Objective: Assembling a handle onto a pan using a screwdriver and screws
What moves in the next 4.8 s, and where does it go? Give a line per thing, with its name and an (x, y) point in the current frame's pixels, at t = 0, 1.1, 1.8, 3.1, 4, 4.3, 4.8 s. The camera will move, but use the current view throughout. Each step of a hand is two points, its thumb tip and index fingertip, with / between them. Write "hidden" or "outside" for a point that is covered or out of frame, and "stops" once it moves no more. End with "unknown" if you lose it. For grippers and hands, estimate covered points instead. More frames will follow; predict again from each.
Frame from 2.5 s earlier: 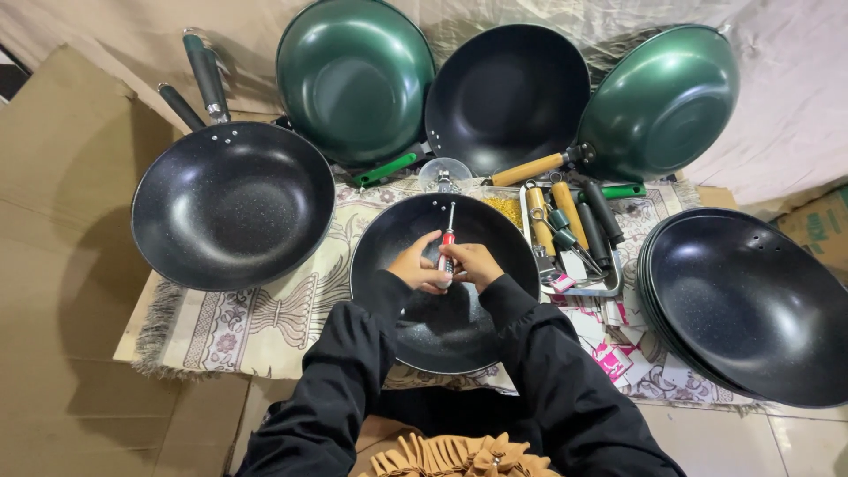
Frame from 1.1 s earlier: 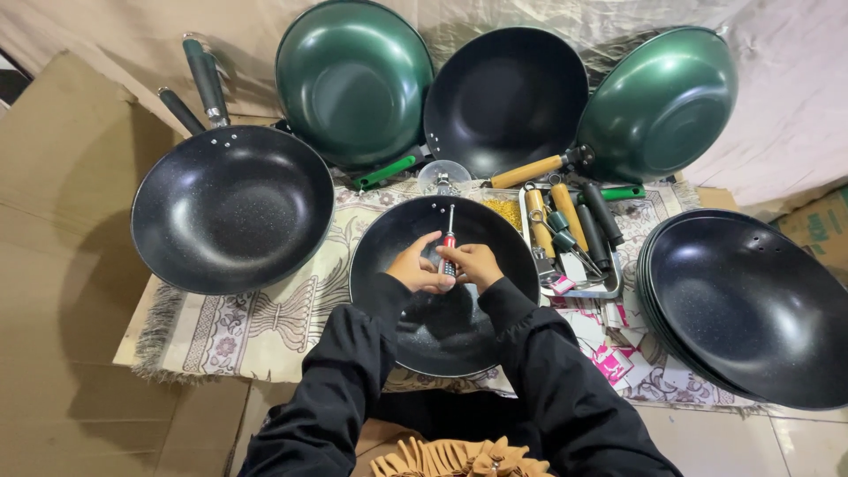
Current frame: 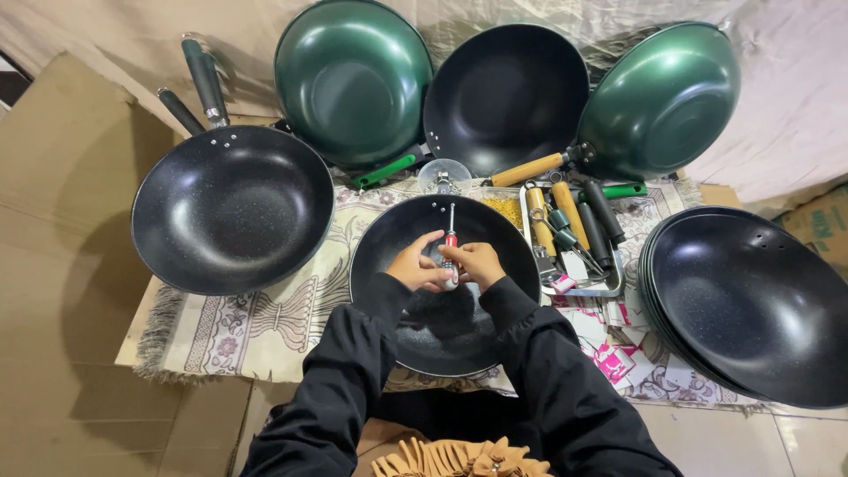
red and white screwdriver: (450, 244) (449, 244) (450, 245) (450, 244) (513, 219) (555, 228) (563, 248)
left hand: (450, 274)/(440, 233) (452, 281)/(440, 232) (450, 272)/(441, 234) (454, 278)/(446, 237) (508, 258)/(502, 211) (552, 255)/(544, 216) (545, 266)/(556, 237)
right hand: (443, 250)/(452, 262) (440, 249)/(451, 261) (442, 245)/(449, 258) (442, 246)/(448, 255) (499, 223)/(503, 225) (544, 229)/(550, 228) (550, 253)/(564, 250)

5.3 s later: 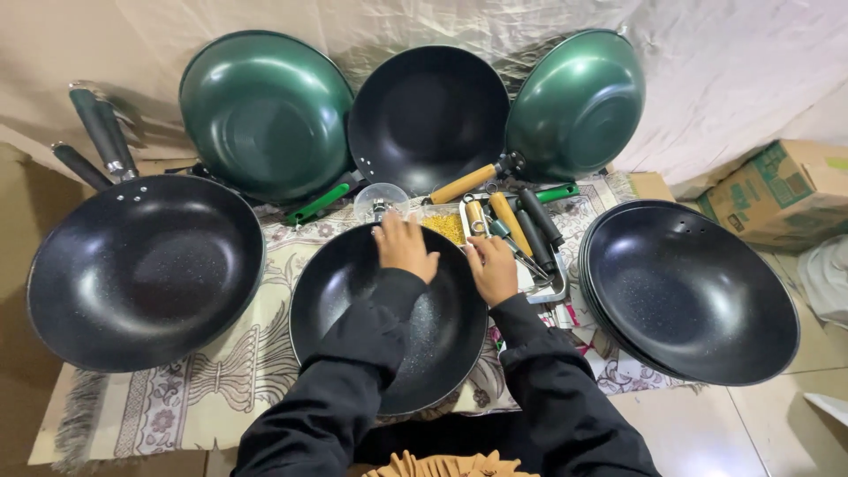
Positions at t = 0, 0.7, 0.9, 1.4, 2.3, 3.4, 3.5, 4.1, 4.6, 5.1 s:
black wok with metal handle bracket: (390, 315) (385, 321) (384, 323) (378, 322) (368, 320) stops
black pan handle grip: (541, 216) (541, 216) (541, 216) (541, 216) (541, 216) (517, 206) (513, 207) (492, 260) (447, 252) (457, 266)
left hand: (436, 256)/(412, 215) (428, 258)/(403, 220) (443, 259)/(425, 227) (457, 270)/(450, 244) (475, 279)/(462, 267) (527, 200)/(506, 190) (533, 203)/(517, 182) (512, 271)/(504, 246) (423, 234)/(411, 225) (443, 246)/(452, 256)
right hand: (466, 247)/(468, 241) (465, 265)/(475, 267) (466, 268)/(475, 270) (466, 273)/(484, 258) (492, 261)/(494, 261) (519, 227)/(528, 196) (512, 229)/(521, 204) (473, 253)/(487, 237) (456, 270)/(472, 247) (447, 277)/(465, 252)

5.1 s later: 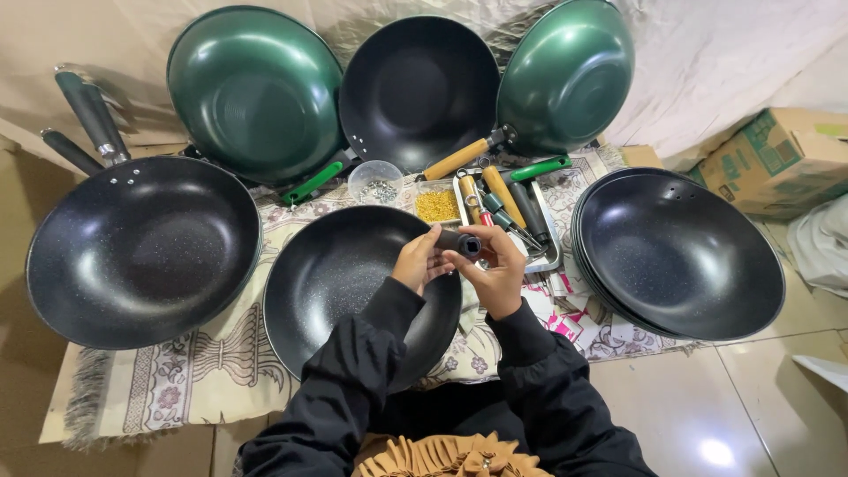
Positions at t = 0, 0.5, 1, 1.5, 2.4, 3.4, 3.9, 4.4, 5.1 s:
black wok with metal handle bracket: (363, 299) (363, 299) (363, 299) (352, 308) stops
black pan handle grip: (453, 242) (446, 249) (485, 253) (522, 242) (510, 235) (501, 235) (500, 236) (489, 237) (484, 235)
left hand: (438, 225)/(447, 235) (431, 221)/(430, 213) (470, 241)/(467, 224) (459, 253)/(453, 246) (465, 260)/(455, 248) (464, 261)/(455, 248) (464, 262)/(455, 249) (466, 261)/(457, 243) (463, 255)/(454, 243)
right hand: (443, 253)/(460, 228) (461, 244)/(455, 229) (483, 252)/(478, 237) (517, 236)/(524, 240) (503, 234)/(550, 220) (495, 230)/(540, 215) (494, 230)/(538, 217) (480, 235)/(525, 213) (483, 236)/(520, 217)

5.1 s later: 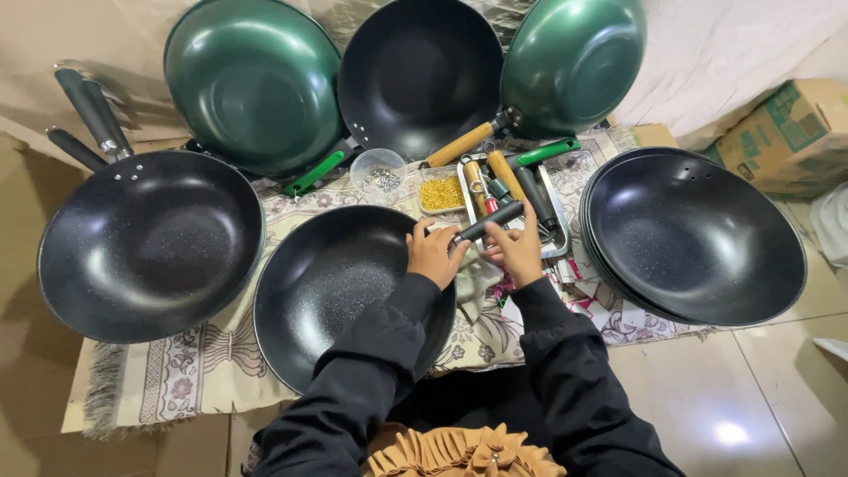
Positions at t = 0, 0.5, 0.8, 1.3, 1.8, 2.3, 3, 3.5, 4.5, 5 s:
dark green end cap with ring and long bolt: hidden hidden hidden (516, 197) (525, 168) (464, 197) (458, 217) (475, 237) (477, 244) (486, 227)
left hand: (469, 243)/(460, 232) (480, 214)/(468, 212) (506, 187)/(504, 186) (505, 176)/(497, 184) (489, 184)/(488, 185) (476, 221)/(478, 212) (450, 229)/(457, 259) (459, 251)/(474, 247) (467, 243)/(473, 268) (462, 224)/(459, 232)
right hand: (489, 224)/(526, 203) (537, 223)/(536, 218) (524, 226)/(531, 221) (538, 207)/(544, 210) (560, 192)/(565, 197) (488, 225)/(484, 222) (492, 218)/(483, 205) (498, 215)/(492, 221) (499, 224)/(491, 205) (482, 229)/(508, 193)

